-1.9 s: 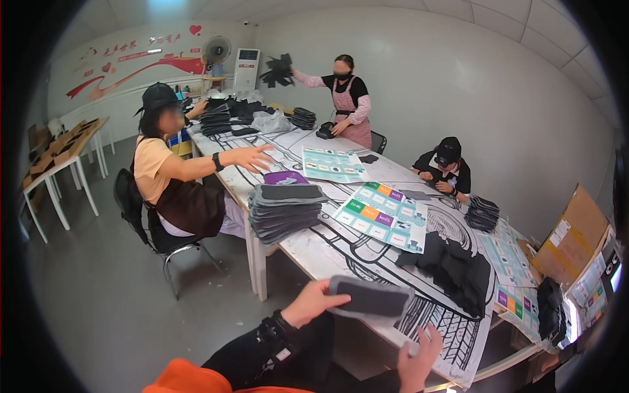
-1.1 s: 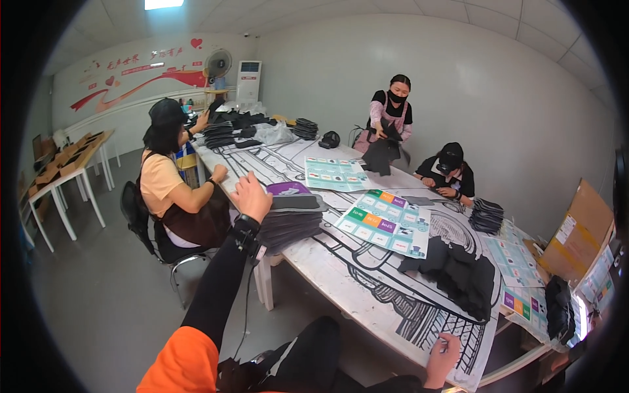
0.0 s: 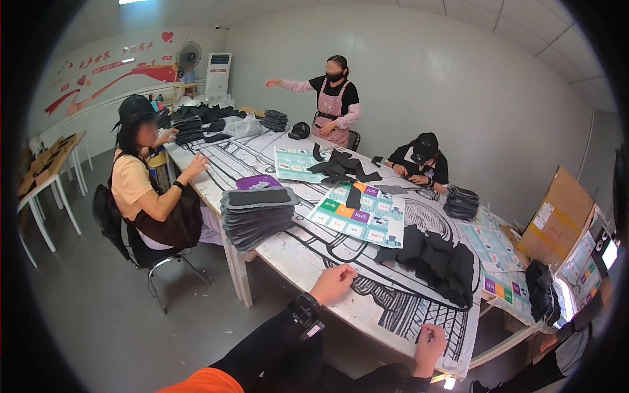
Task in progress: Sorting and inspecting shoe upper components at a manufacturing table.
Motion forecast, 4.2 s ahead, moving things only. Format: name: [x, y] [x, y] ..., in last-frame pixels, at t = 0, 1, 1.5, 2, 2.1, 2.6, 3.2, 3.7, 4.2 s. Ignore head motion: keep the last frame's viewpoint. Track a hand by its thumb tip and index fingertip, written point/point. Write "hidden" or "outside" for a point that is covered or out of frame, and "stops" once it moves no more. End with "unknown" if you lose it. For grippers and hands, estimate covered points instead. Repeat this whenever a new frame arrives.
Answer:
black fabric piece: hidden hidden hidden hidden hidden hidden hidden [406, 257] [439, 232]
left hand: [352, 275]/[352, 273] [355, 277]/[355, 274] [356, 278]/[357, 277] [350, 264]/[364, 293] [342, 252]/[364, 302] [301, 193]/[299, 179] [368, 262]/[374, 253] [379, 271]/[381, 263] [380, 263]/[384, 245]
right hand: [424, 332]/[424, 327] [423, 323]/[420, 321] [424, 324]/[421, 323] [418, 327]/[416, 324] [418, 328]/[415, 325] [416, 328]/[413, 325] [413, 301]/[415, 290] [404, 248]/[407, 248] [442, 241]/[441, 234]

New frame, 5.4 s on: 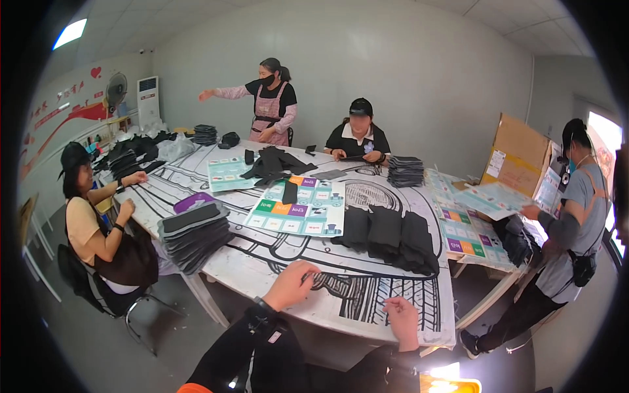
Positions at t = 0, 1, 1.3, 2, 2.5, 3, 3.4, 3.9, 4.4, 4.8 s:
left hand: [312, 276]/[316, 271] [301, 278]/[304, 276] [295, 276]/[298, 274] [313, 281]/[282, 245] [326, 301]/[305, 259] [275, 268]/[242, 233] [283, 263]/[278, 255] [298, 274]/[297, 277] stops
right hand: [389, 305]/[387, 302] [394, 303]/[391, 300] [388, 302]/[385, 299] [377, 305]/[416, 281] [351, 310]/[387, 282] [392, 299]/[431, 280] [425, 298]/[427, 293] [405, 302]/[404, 301] stops

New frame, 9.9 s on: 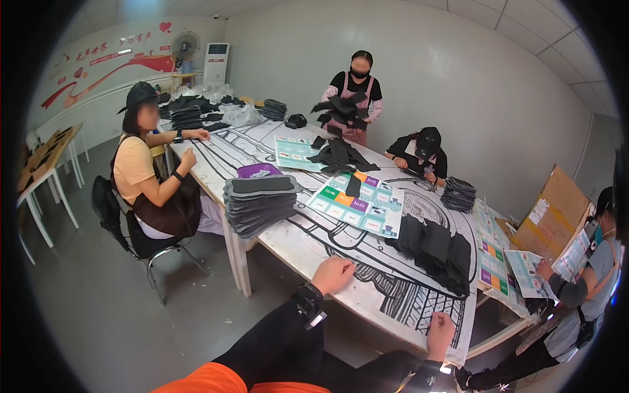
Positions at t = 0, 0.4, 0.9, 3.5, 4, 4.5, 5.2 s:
right hand: [435, 315]/[434, 317] [435, 315]/[433, 317] [433, 316]/[432, 317] [485, 255]/[485, 255] [473, 234]/[466, 238] [466, 232]/[458, 236] [471, 230]/[463, 234]

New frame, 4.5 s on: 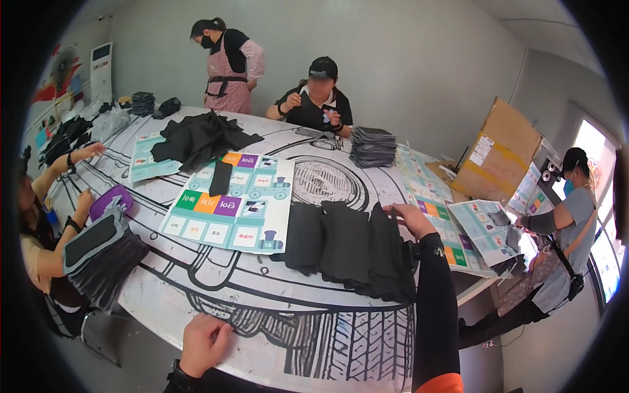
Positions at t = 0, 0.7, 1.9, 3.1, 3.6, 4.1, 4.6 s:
black fabric piece: [385, 241] [384, 235] outside outside outside outside outside
left hand: [227, 329]/[225, 331] [229, 329]/[226, 331] outside outside/[298, 391] outside/[283, 387] outside/[240, 368] outside/[269, 382]
right hand: [391, 203]/[381, 209] [398, 199]/[387, 203] outside outside outside outside unknown

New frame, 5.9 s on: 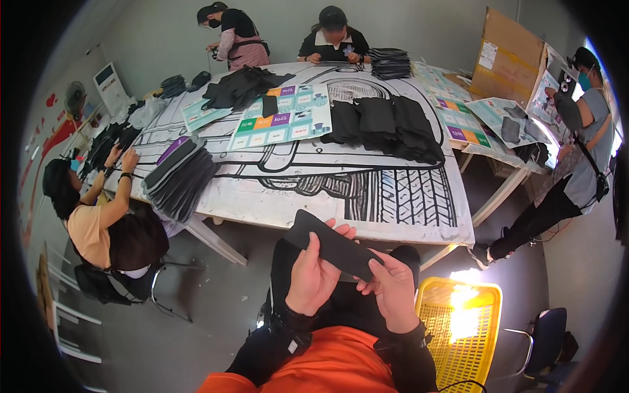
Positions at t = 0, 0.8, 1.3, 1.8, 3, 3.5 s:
black fabric piece: [334, 246] [339, 252] [352, 250] [346, 250] [355, 245] [397, 192]
left hand: [313, 233]/[332, 220] [311, 233]/[322, 223] [313, 233]/[334, 223] [346, 251]/[348, 228] [307, 237]/[316, 214] [306, 212]/[305, 192]
right hand: [371, 260]/[364, 249] [373, 264]/[365, 251] [389, 260]/[383, 247] [385, 261]/[375, 248] [394, 266]/[384, 257] [423, 208]/[417, 194]

